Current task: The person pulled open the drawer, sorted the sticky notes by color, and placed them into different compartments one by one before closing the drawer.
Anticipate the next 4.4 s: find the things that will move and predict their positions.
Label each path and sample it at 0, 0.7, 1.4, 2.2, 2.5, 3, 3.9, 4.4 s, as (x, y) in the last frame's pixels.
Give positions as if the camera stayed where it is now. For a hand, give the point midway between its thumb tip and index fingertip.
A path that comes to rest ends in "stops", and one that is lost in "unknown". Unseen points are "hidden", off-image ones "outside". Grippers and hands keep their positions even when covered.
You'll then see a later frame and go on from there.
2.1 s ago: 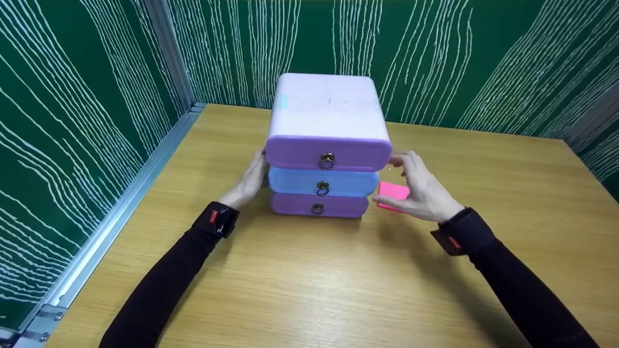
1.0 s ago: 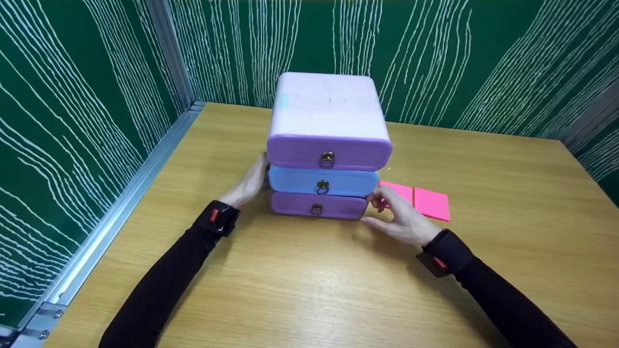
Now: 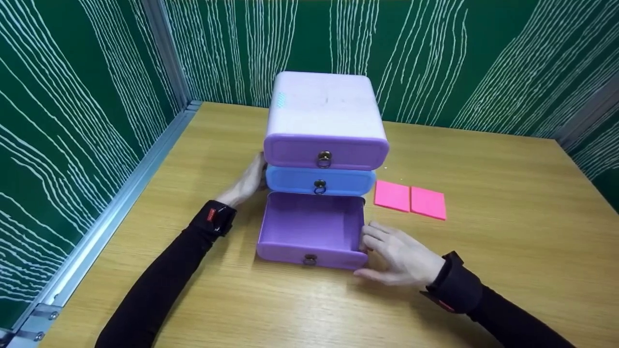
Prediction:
pink sticky note pad: (392, 195) (391, 195) (391, 214) (370, 219) (338, 219) (303, 217) (303, 233) (303, 233)
right hand: (369, 259) (399, 192) (399, 217) (380, 222) (348, 224) (316, 225) (375, 233) (425, 223)

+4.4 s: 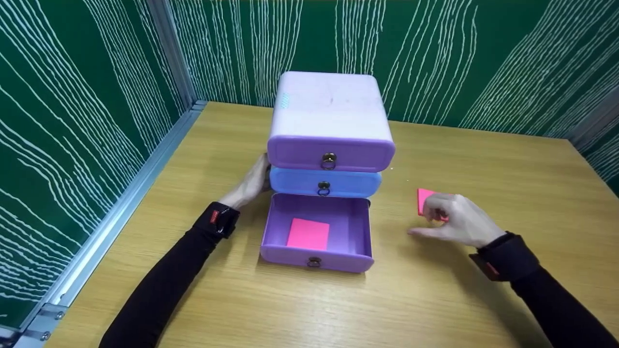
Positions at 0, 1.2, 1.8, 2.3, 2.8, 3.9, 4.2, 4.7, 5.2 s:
pink sticky note pad: (428, 202) (438, 208) (438, 211) (431, 208) (417, 209) (358, 225) (340, 227) (336, 234) (336, 234)
right hand: (433, 225) (444, 211) (448, 216) (443, 215) (431, 219) (377, 236) (362, 238) stops

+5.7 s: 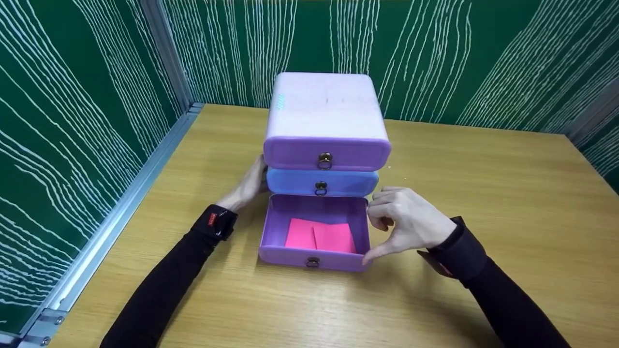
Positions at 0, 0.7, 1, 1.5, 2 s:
purple plastic drawer with ring pull: (314, 254) (316, 251) (319, 240) (320, 227) (319, 205)
right hand: (388, 245) (388, 243) (390, 231) (390, 219) (384, 203)

